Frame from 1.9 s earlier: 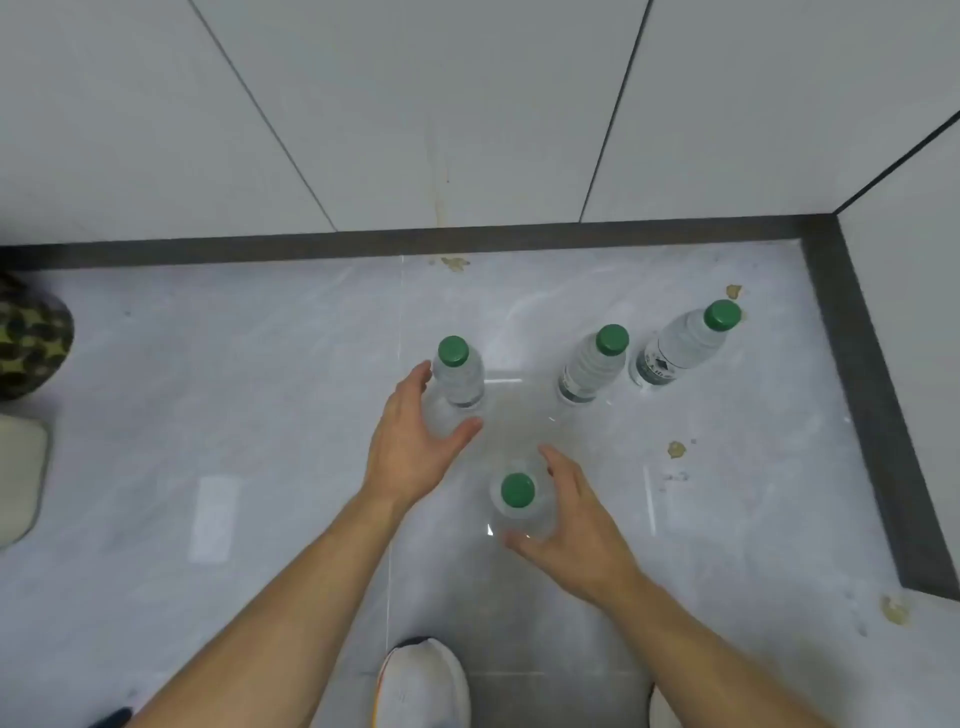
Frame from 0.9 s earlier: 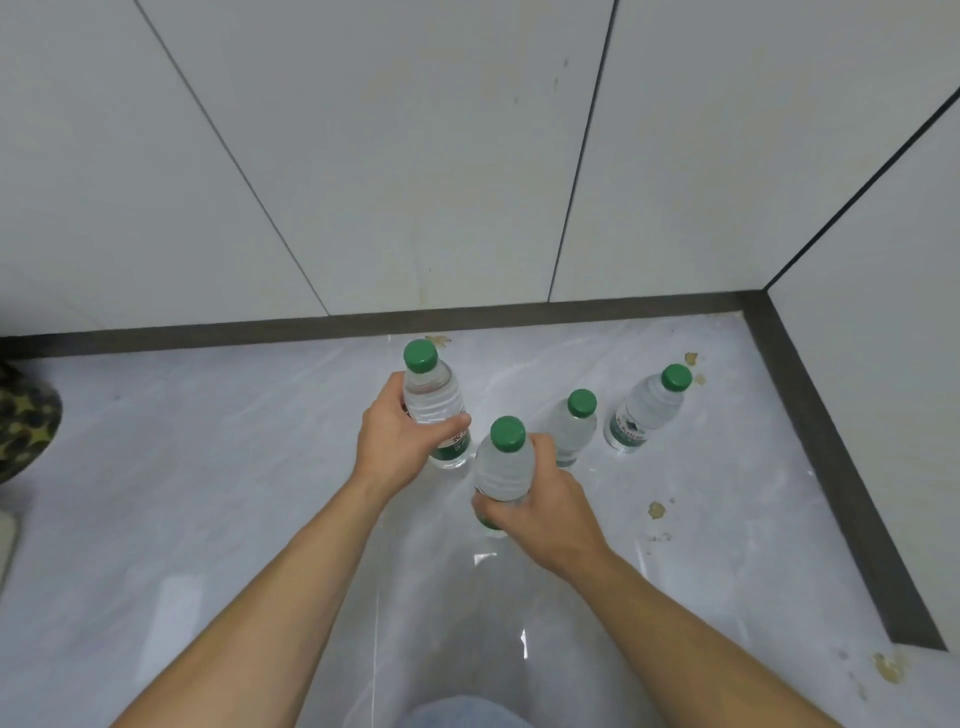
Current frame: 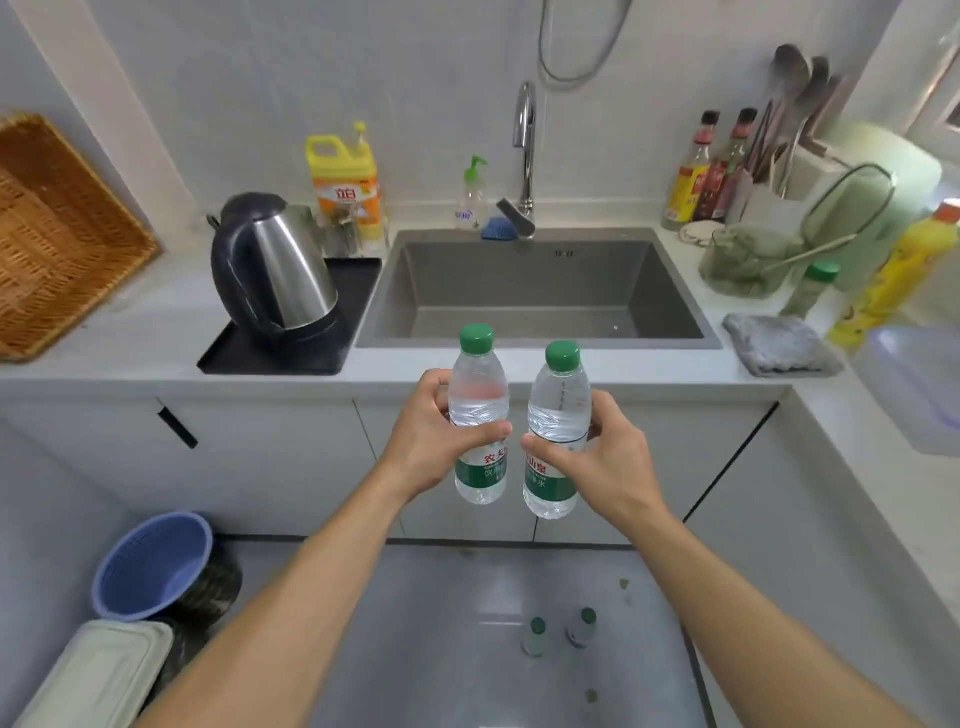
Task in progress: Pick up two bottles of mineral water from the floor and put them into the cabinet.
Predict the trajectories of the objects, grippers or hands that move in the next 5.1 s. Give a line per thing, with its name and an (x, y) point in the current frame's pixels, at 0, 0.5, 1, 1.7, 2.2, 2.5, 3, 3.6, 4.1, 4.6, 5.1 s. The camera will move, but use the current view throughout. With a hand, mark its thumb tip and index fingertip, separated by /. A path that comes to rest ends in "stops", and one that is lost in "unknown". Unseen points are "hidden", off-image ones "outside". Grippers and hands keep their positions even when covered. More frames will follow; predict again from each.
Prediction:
green-capped water bottle: (478, 416) (594, 72) outside hidden hidden hidden hidden hidden hidden hidden hidden
green-capped water bottle: (557, 431) (790, 63) outside hidden hidden hidden hidden hidden hidden hidden hidden
left hand: (505, 434)/(471, 386) (649, 87)/(609, 31) outside unknown
right hand: (528, 446)/(559, 407) (713, 78)/(767, 38) outside unknown

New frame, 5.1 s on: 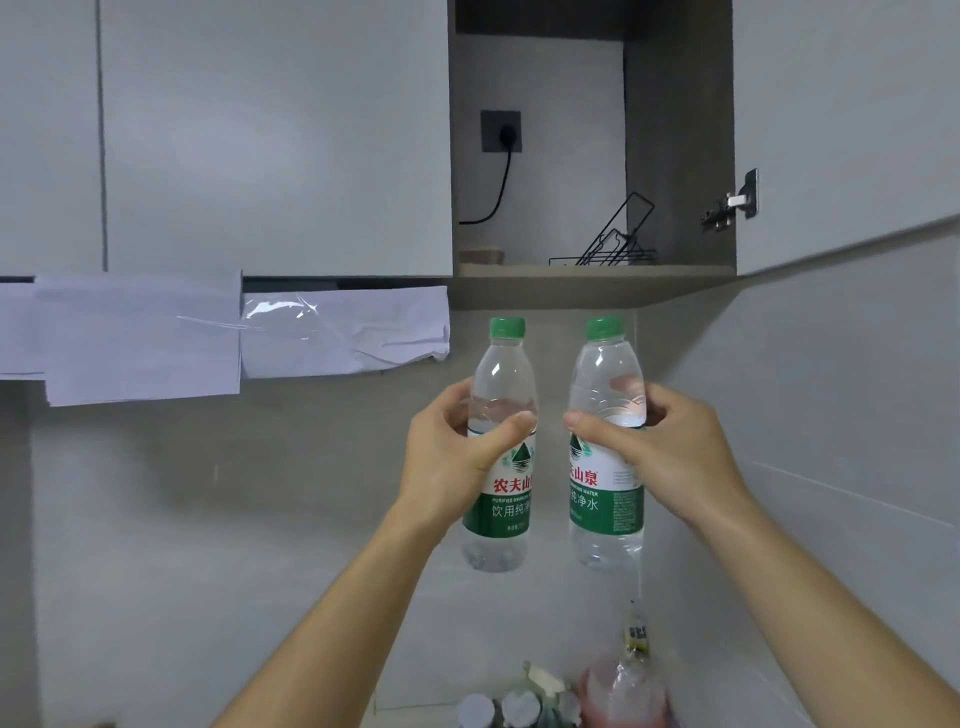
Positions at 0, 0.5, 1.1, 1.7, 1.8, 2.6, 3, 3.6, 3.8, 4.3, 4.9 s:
green-capped water bottle: (501, 446) (519, 341) (527, 204) (518, 186) (518, 190) (520, 194) (520, 201) (526, 203) (540, 210) hidden hidden
green-capped water bottle: (606, 444) (599, 338) (592, 198) (560, 190) (559, 194) (564, 199) (562, 200) (567, 204) (576, 210) hidden hidden
left hand: (529, 422)/(506, 388) (544, 305)/(522, 290) (553, 172)/(521, 167) (533, 156)/(522, 162) (533, 159)/(521, 166) (533, 211)/(507, 208) (526, 228)/(508, 225) (535, 229)/(514, 219) (539, 263)/(531, 225) (436, 582)/(407, 518) unknown
right hand: (568, 422)/(592, 403) (568, 314)/(581, 307) (566, 161)/(581, 168) (541, 158)/(556, 161) (541, 161)/(555, 168) (549, 231)/(561, 224) (548, 237)/(558, 229) (552, 237)/(580, 221) (561, 270)/(580, 234) (471, 588)/(476, 496) unknown

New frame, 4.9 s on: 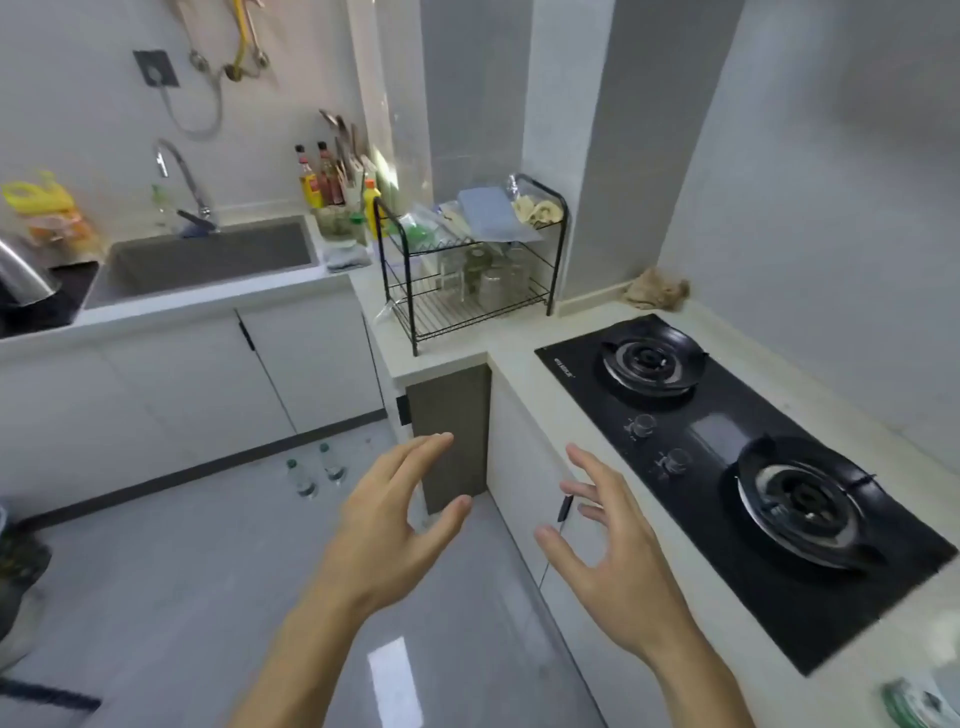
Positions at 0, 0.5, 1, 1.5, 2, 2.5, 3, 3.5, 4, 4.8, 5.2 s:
left hand: (467, 498)/(454, 437) (253, 515)/(247, 483) (228, 441)/(217, 422) (213, 370)/(203, 360) (173, 345)/(169, 331) (213, 370)/(204, 355) (268, 434)/(258, 420) (291, 469)/(279, 457) (309, 474)/(293, 460) (315, 477)/(294, 458) (313, 474)/(300, 465)
right hand: (540, 532)/(564, 449) (308, 525)/(322, 470) (265, 442)/(280, 409) (255, 362)/(265, 343) (211, 354)/(230, 334) (241, 376)/(255, 356) (282, 438)/(292, 419) (314, 474)/(322, 460) (329, 475)/(339, 465) (324, 464)/(340, 455) (322, 465)/(335, 456)

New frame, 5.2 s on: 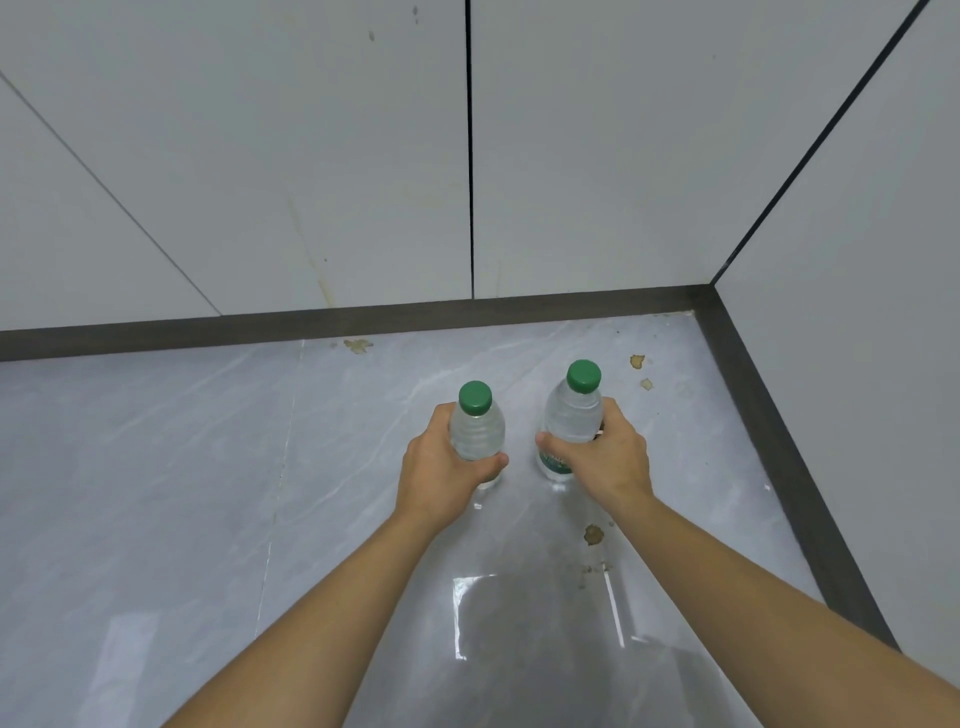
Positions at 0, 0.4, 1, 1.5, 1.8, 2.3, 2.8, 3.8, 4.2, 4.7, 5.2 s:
green-capped water bottle: (477, 428) (463, 342) hidden hidden hidden hidden hidden hidden hidden hidden hidden
green-capped water bottle: (571, 420) (585, 354) hidden hidden hidden hidden hidden hidden hidden hidden hidden
left hand: (508, 457)/(468, 412) (502, 379)/(451, 323) unknown
right hand: (538, 435)/(576, 411) (538, 376)/(584, 345) unknown

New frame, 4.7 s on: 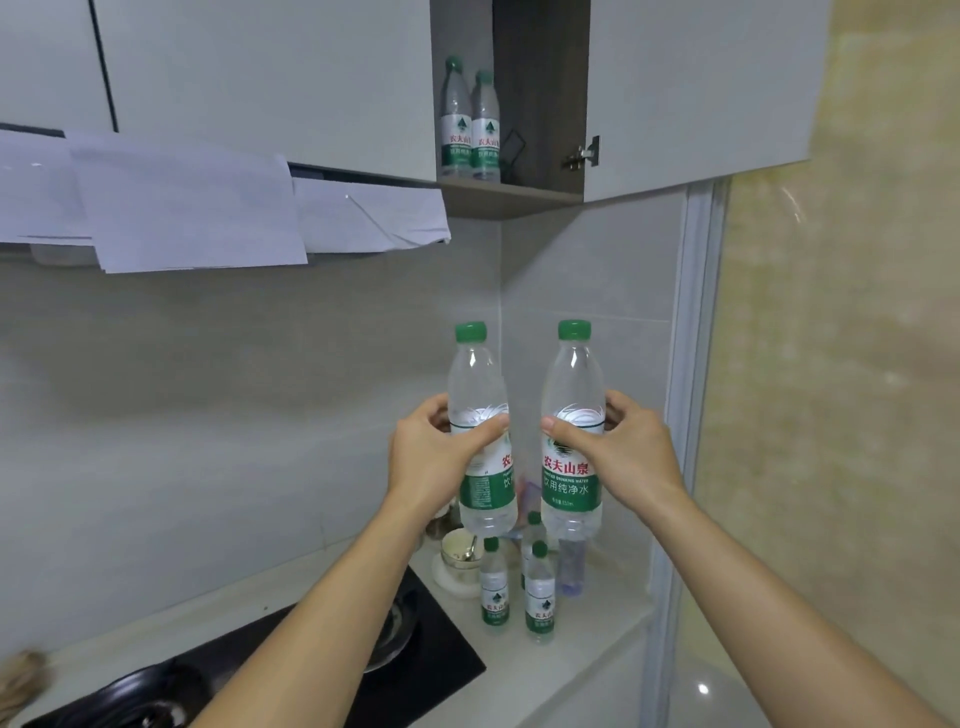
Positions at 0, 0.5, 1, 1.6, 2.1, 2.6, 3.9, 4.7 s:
green-capped water bottle: (480, 429) (574, 384) (579, 308) (588, 239) (589, 195) (568, 156) (536, 136) (534, 139)
green-capped water bottle: (571, 431) (636, 386) (629, 319) (631, 250) (635, 206) (607, 159) (558, 142) (552, 144)
left hand: (506, 421)/(478, 400) (585, 380)/(570, 363) (587, 311)/(578, 300) (587, 232)/(578, 225) (590, 184)/(574, 184) (575, 145)/(555, 141) (549, 154)/(513, 108) (523, 163)/(510, 165)
right hand: (545, 425)/(569, 401) (606, 386)/(622, 364) (604, 328)/(619, 306) (599, 249)/(608, 235) (603, 196)/(605, 193) (583, 142)/(586, 143) (542, 138)/(554, 129) (534, 171)/(540, 164)

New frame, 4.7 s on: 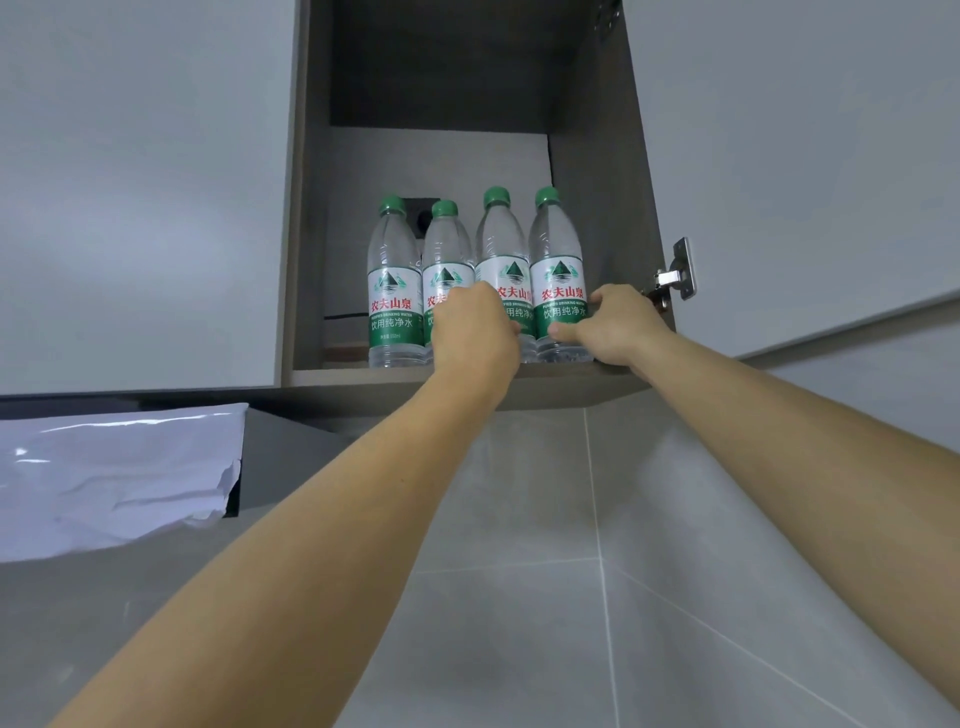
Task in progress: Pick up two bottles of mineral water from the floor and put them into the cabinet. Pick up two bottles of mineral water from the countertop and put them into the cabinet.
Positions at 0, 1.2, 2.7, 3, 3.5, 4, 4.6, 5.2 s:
green-capped water bottle: (504, 275) (489, 306) stops
green-capped water bottle: (558, 276) (543, 308) stops
left hand: (514, 320)/(487, 329) (467, 466)/(463, 410) outside outside outside outside outside (410, 671)/(365, 658)
right hand: (551, 330)/(578, 316) (517, 475)/(525, 418) outside unknown

